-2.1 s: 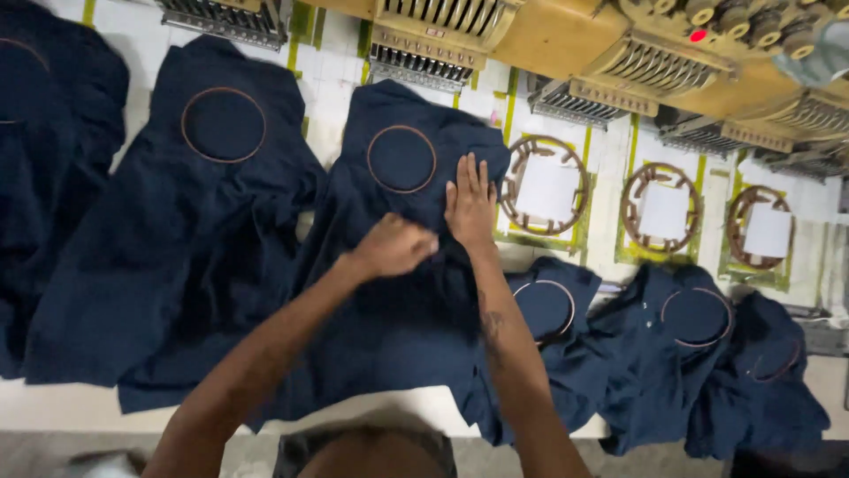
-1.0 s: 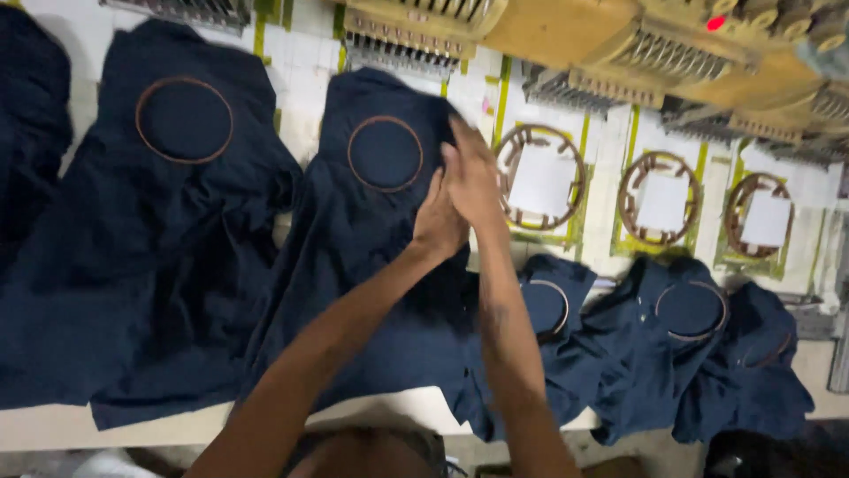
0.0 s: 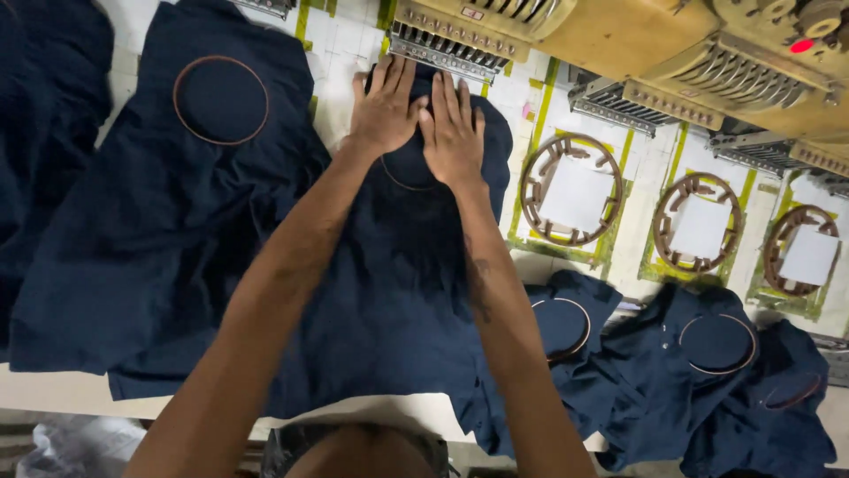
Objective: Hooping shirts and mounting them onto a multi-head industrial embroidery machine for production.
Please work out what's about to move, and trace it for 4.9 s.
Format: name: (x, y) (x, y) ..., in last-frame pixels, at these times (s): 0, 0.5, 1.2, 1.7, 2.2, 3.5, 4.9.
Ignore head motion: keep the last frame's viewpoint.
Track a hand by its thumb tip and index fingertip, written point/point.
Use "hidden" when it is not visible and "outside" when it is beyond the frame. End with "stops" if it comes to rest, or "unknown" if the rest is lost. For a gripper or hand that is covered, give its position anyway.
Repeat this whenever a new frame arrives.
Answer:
navy hooped shirt: (398, 239) (395, 247) (399, 251) (396, 243) (389, 266) stops
navy hooped shirt: (560, 365) (560, 365) (560, 365) (560, 365) (560, 365) outside outside
left hand: (421, 98)/(410, 59) (400, 147)/(381, 100) (403, 220)/(381, 181) (396, 168)/(354, 127) (413, 262)/(389, 210) (671, 477)/(671, 453) outside
right hand: (424, 111)/(438, 78) (445, 167)/(469, 129) (421, 224)/(474, 143) (424, 220)/(476, 144) (533, 287)/(563, 261) outside outside

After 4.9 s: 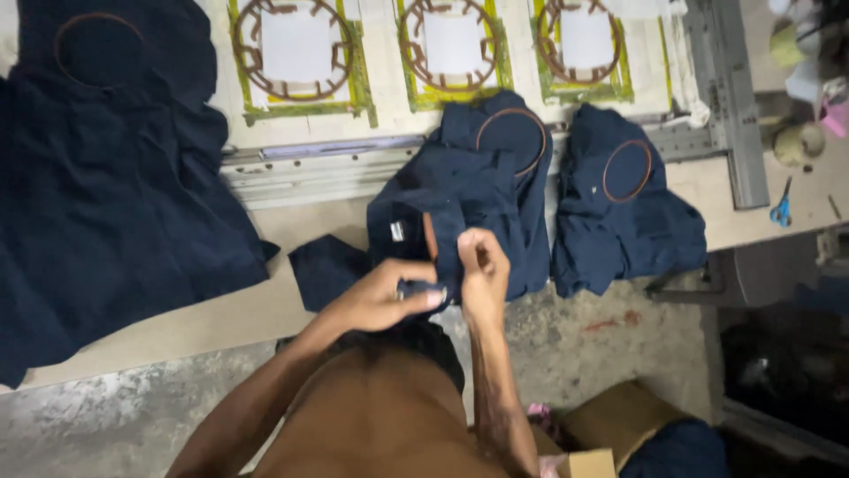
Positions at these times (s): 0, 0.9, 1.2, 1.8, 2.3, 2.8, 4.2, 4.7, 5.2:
navy hooped shirt: (411, 252) (374, 251) (367, 254) (343, 251) (348, 282) (273, 293) (286, 88) (295, 107) (302, 126)
left hand: (438, 293)/(432, 292) (343, 232)/(339, 221) (331, 227)/(331, 231) (305, 240)/(329, 200) (310, 309)/(348, 284) (268, 266)/(243, 145) (247, 35)/(242, 21) (261, 30)/(258, 31) (274, 67)/(271, 48)
right hand: (461, 239)/(458, 243) (403, 237)/(403, 233) (396, 234)/(397, 223) (419, 216)/(414, 197) (415, 283)/(394, 223) (488, 236)/(508, 140) (325, 45)/(332, 22) (333, 51)/(336, 26) (337, 65)/(336, 27)

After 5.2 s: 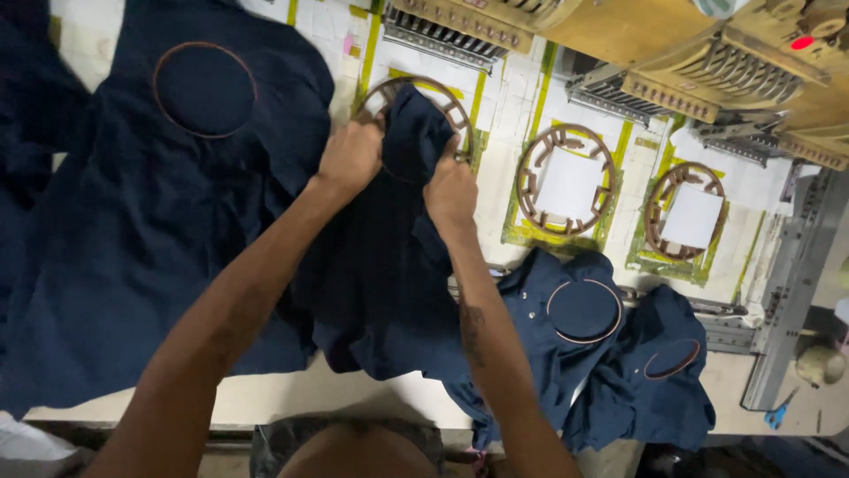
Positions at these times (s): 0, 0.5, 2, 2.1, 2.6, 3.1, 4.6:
navy hooped shirt: (387, 239) (389, 234) (417, 316) (424, 325) (388, 320) (380, 329) (370, 260)
left hand: (375, 149)/(378, 124) (395, 167)/(385, 113) (413, 360)/(395, 344) (411, 377)/(379, 335) (235, 381)/(242, 333) (186, 419)/(244, 384) (383, 150)/(362, 97)
right hand: (443, 178)/(457, 137) (410, 181)/(453, 138) (485, 331)/(491, 315) (491, 342)/(488, 331) (541, 342)/(551, 312) (530, 451)/(521, 422) (363, 54)/(381, 61)

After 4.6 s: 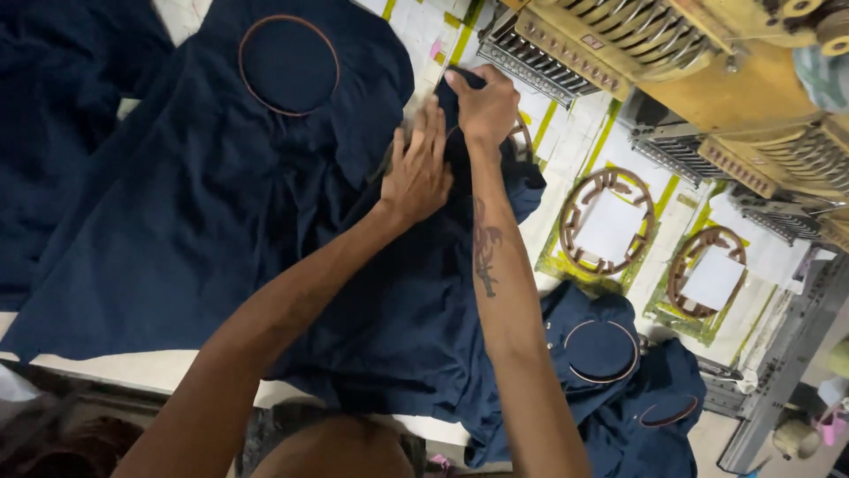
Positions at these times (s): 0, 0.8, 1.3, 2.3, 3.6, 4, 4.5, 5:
navy hooped shirt: (411, 272) (439, 255) (443, 254) (453, 251) (444, 251) (431, 243) (445, 264) (446, 256)
left hand: (447, 167)/(442, 111) (469, 133)/(491, 87) (501, 117)/(508, 79) (523, 91)/(511, 70) (529, 96)/(509, 72) (533, 224)/(548, 183) (496, 201)/(491, 165) (473, 227)/(458, 147)
right hand: (450, 69)/(463, 78) (551, 143)/(558, 136) (555, 162)/(560, 120) (538, 148)/(533, 146) (553, 120)/(557, 138) (547, 122)/(561, 143) (529, 164)/(551, 134) (522, 205)/(540, 200)

